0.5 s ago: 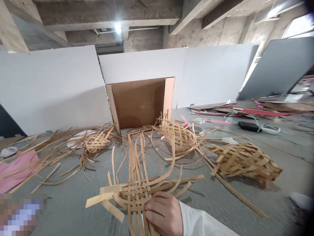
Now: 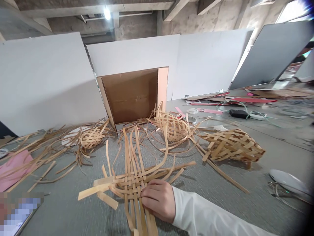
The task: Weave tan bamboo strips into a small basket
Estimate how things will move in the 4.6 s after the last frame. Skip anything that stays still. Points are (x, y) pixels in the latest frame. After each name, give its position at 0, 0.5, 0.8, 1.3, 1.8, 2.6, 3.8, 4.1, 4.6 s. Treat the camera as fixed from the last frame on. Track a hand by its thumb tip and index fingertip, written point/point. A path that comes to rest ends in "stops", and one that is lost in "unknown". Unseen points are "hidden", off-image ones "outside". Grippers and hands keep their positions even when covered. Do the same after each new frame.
partly woven bamboo strip basket base: (135, 184) (135, 179) (136, 175) (136, 175) (136, 176) stops
right hand: (144, 201)/(142, 205) (147, 193)/(143, 193) (146, 188)/(144, 189) (149, 186)/(147, 190) (148, 191)/(145, 193) (149, 192)/(146, 193) stops

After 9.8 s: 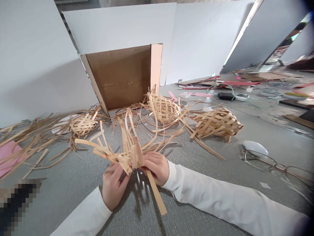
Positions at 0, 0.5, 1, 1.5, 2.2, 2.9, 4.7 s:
partly woven bamboo strip basket base: (131, 157) (131, 157) (130, 157) (130, 156) (127, 155) (127, 155) (124, 141)
left hand: (130, 169)/(131, 170) (130, 169)/(131, 169) (129, 169)/(131, 169) (130, 169)/(131, 170) (129, 168)/(130, 167) (129, 168)/(129, 172) (125, 147)/(131, 137)
right hand: (142, 167)/(140, 169) (142, 167)/(139, 168) (142, 168)/(139, 169) (141, 167)/(139, 169) (141, 167)/(140, 169) (140, 168)/(137, 167) (129, 138)/(126, 134)

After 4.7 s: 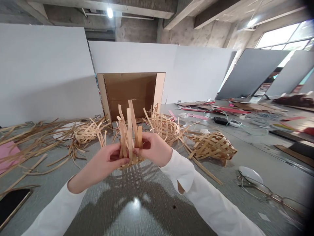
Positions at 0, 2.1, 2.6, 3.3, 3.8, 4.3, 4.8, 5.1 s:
partly woven bamboo strip basket base: (130, 152) (129, 150) (128, 151) (127, 151) stops
left hand: (130, 158)/(136, 149) (128, 150)/(129, 149) (128, 150)/(127, 141) (125, 146)/(124, 143) (122, 144)/(121, 139) (123, 151)/(127, 144) (123, 150)/(127, 142) (123, 146)/(127, 141)

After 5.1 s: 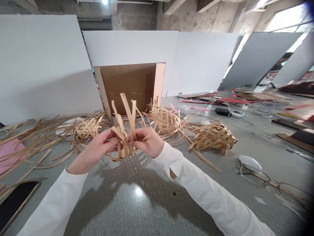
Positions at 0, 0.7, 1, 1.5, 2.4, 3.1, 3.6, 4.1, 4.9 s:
left hand: (122, 139)/(126, 134) (123, 136)/(129, 133) (123, 134)/(127, 129) (124, 138)/(122, 134) (123, 137)/(117, 134) (121, 135)/(111, 134) (124, 136)/(115, 135) (122, 136)/(116, 127) (130, 150)/(129, 130)
right hand: (130, 144)/(128, 143) (132, 141)/(128, 140) (129, 144)/(124, 140) (125, 142)/(123, 140) (127, 138)/(129, 140) (128, 134)/(130, 136) (124, 140)/(126, 140) (126, 138)/(128, 139) (126, 137)/(122, 131)

